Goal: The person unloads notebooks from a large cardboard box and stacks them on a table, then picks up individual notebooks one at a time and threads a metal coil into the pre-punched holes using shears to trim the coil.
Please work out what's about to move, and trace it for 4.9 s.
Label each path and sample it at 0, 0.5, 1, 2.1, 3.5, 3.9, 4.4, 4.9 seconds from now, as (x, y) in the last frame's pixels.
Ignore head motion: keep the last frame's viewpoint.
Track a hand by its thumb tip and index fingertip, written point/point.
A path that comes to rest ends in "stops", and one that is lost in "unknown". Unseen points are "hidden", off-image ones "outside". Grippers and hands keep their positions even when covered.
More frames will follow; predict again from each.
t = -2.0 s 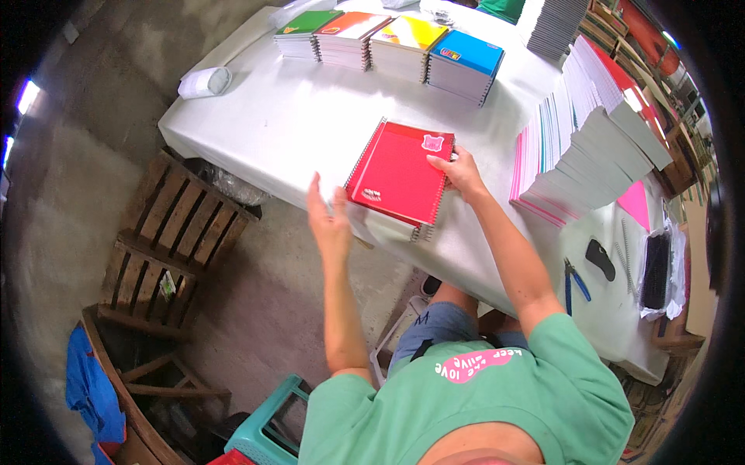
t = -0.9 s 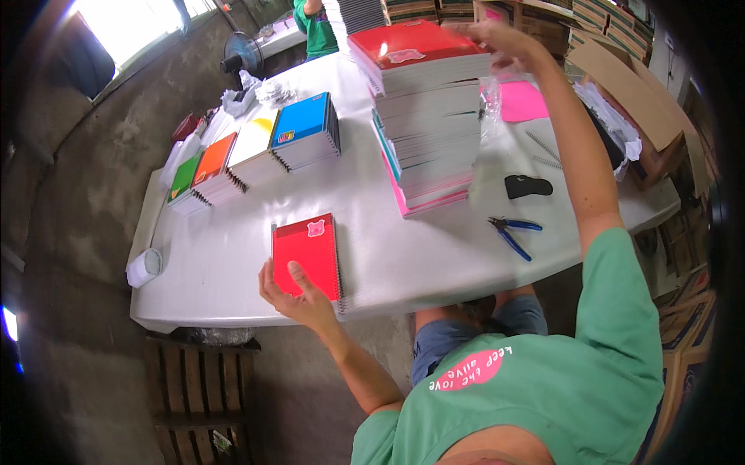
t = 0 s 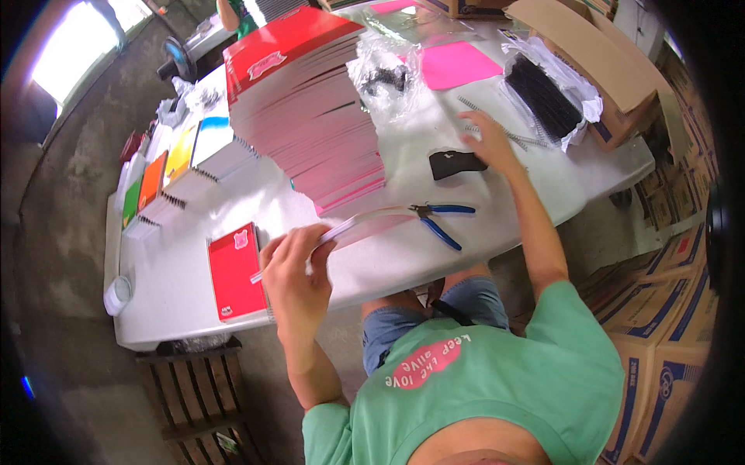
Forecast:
red spiral notebook: (349, 229) (346, 266) (347, 261) (357, 255) (367, 255) (367, 258) (374, 255) (374, 252)
metal spiral coil: (518, 138) (467, 119) (438, 211) (447, 241) (412, 232) (386, 249) (370, 251) (371, 244)
black rubber pad: (456, 164) (456, 164) (456, 164) (451, 162) (398, 196) (380, 230) (349, 244) (392, 161)
left hand: (320, 242)/(316, 234) (387, 250)/(371, 244) (386, 244)/(376, 223) (404, 251)/(359, 236) (382, 250)/(313, 234) (366, 257)/(283, 240) (360, 253)/(295, 249) (328, 246)/(306, 247)
right hand: (459, 150)/(454, 128) (462, 124)/(448, 111) (424, 220)/(413, 215) (469, 167)/(451, 151) (390, 216)/(371, 208) (376, 236)/(350, 231) (346, 235)/(320, 228) (413, 173)/(390, 160)

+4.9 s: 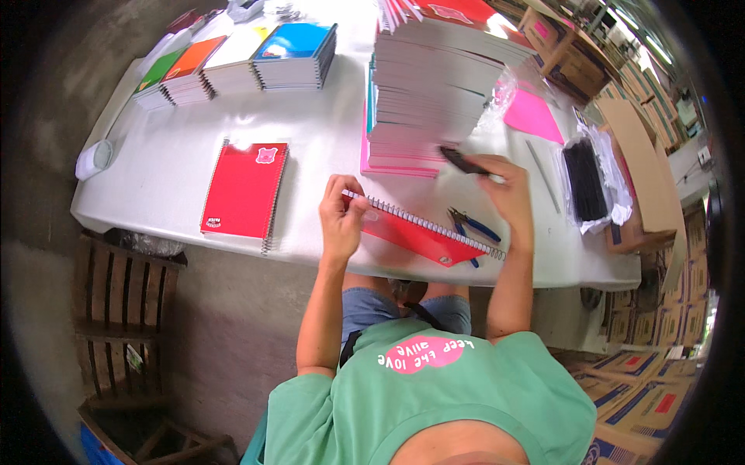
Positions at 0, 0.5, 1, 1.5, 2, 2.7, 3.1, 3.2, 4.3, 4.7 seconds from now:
red spiral notebook: (413, 232) (386, 197) (395, 200) (383, 207) (287, 219) (248, 184) (252, 182) (253, 184) (245, 188) (245, 188)
red spiral notebook: hidden hidden hidden hidden (456, 5) (456, 5) (456, 5) (456, 5) (456, 5) (482, 6)
metal spiral coil: (425, 223) (398, 178) (404, 177) (390, 182) (277, 184) (218, 181) (224, 171) (225, 170) (213, 183) (213, 183)
black rubber pad: (468, 163) (517, 195) stops
blue-handled shears: (470, 229) (461, 231) (399, 245) (389, 280) (464, 227) stops
left hand: (382, 203)/(353, 193) (361, 211)/(348, 202) (364, 225)/(357, 208) (347, 230)/(338, 216) (217, 262)/(199, 248) (212, 213)/(206, 203) (211, 201)/(211, 194) (211, 202)/(211, 194) (248, 161)/(222, 137) (469, 62)/(433, 11)
right hand: (479, 183)/(468, 161) (456, 244)/(463, 221) (399, 266)/(392, 234) (389, 295)/(383, 255) (409, 222)/(422, 181) (279, 136)/(284, 127) (277, 130)/(281, 129) (276, 133)/(279, 132) (519, 11)/(532, 14) (499, 27)/(507, 23)

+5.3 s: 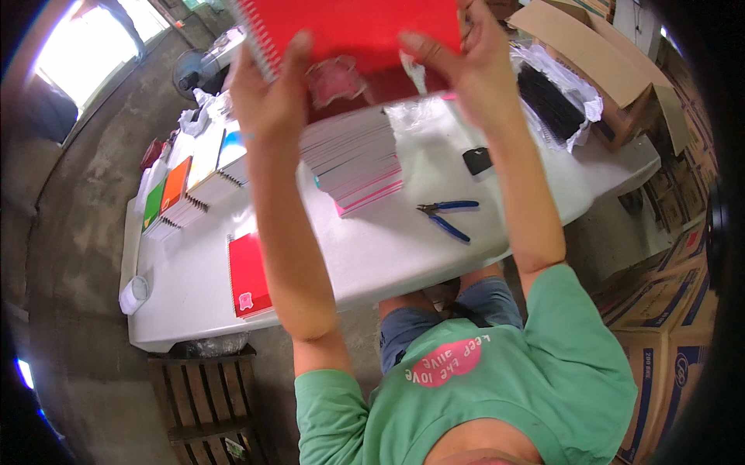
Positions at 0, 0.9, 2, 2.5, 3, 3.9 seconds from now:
red spiral notebook: (355, 46) (369, 244) (368, 240) (367, 246) (364, 257) (358, 249)
metal spiral coil: (492, 120) (478, 117) (444, 215) (459, 217) (464, 236) (447, 230)
black rubber pad: (477, 160) (477, 160) (477, 160) (477, 160) (481, 147) (438, 215)
left hand: (300, 39)/(268, 35) (372, 247)/(355, 240) (370, 235)/(368, 215) (399, 238)/(367, 238) (411, 246)/(371, 250) (414, 245)/(362, 219)
right hand: (401, 43)/outside (482, 135)/(468, 108) (440, 215)/(427, 213) (450, 208)/(434, 194) (480, 169)/(475, 157) (413, 213)/(393, 210)

